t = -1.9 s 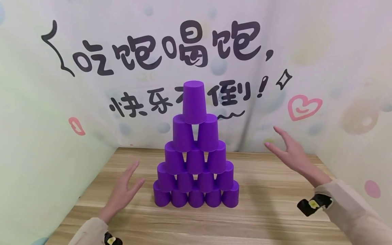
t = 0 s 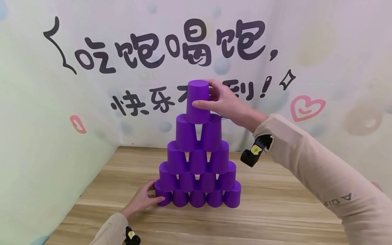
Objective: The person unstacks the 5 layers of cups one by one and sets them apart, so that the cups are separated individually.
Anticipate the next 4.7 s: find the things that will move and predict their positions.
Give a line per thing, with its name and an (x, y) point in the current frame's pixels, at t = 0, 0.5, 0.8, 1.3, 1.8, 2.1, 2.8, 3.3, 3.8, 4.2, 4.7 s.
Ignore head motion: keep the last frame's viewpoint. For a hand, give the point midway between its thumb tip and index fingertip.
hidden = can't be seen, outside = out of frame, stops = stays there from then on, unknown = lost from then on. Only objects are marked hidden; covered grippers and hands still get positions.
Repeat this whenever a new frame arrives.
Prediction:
purple cup: (198, 102) (198, 100) (209, 87) (261, 81) (287, 115) (275, 143) (260, 168) stops
right hand: (195, 94) (196, 95) (206, 81) (260, 75) (285, 111) (274, 138) (259, 164) (259, 165) (269, 141) (250, 113) (213, 122)

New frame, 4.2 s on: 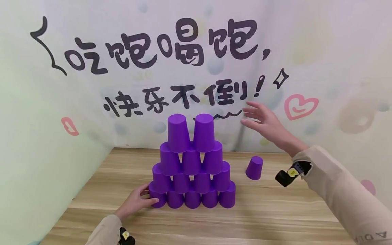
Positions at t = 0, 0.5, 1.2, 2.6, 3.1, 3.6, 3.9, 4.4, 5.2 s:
purple cup: (204, 133) (204, 132) (209, 124) (278, 165) (272, 170) (270, 169) stops
right hand: (242, 112) (205, 122) (208, 121) (278, 161) (271, 167) (270, 168) (272, 163) (276, 121) (189, 119)

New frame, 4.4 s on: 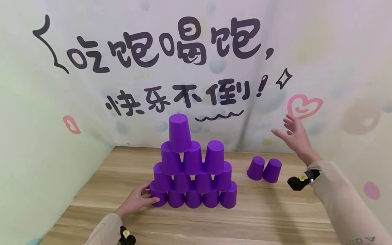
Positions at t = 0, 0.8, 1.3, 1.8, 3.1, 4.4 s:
purple cup: (179, 133) (179, 133) (180, 133) (198, 111) (300, 152) (290, 172)
right hand: (279, 122) (191, 119) (177, 129) (198, 108) (300, 149) (289, 171)

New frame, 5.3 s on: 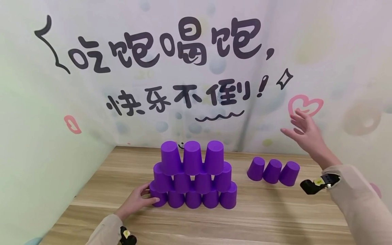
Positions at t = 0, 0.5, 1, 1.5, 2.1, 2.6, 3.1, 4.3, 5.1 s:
purple cup: (214, 158) (214, 158) (214, 158) (215, 156) (248, 143) (265, 172) (261, 184) stops
right hand: (287, 119) (233, 134) (212, 152) (215, 152) (247, 139) (264, 167) (262, 180) (263, 150) (195, 149)

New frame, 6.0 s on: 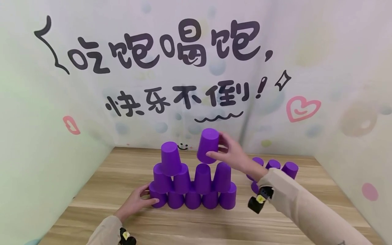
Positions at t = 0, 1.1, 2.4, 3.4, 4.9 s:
purple cup: (208, 146) (287, 176) (280, 185) stops
purple cup: (171, 159) (171, 159) (171, 159) (171, 159) (183, 141)
right hand: (209, 143) (287, 173) (280, 183) (237, 131) (183, 139)

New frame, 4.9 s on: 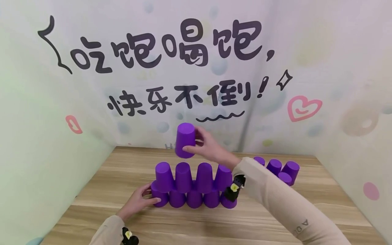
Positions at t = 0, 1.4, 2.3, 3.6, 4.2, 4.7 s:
purple cup: (185, 140) (304, 181) (299, 187) stops
purple cup: (223, 178) (223, 178) (223, 178) (223, 178) (223, 176) (241, 166)
right hand: (185, 139) (306, 178) (300, 185) (227, 160) (221, 172) (240, 162)

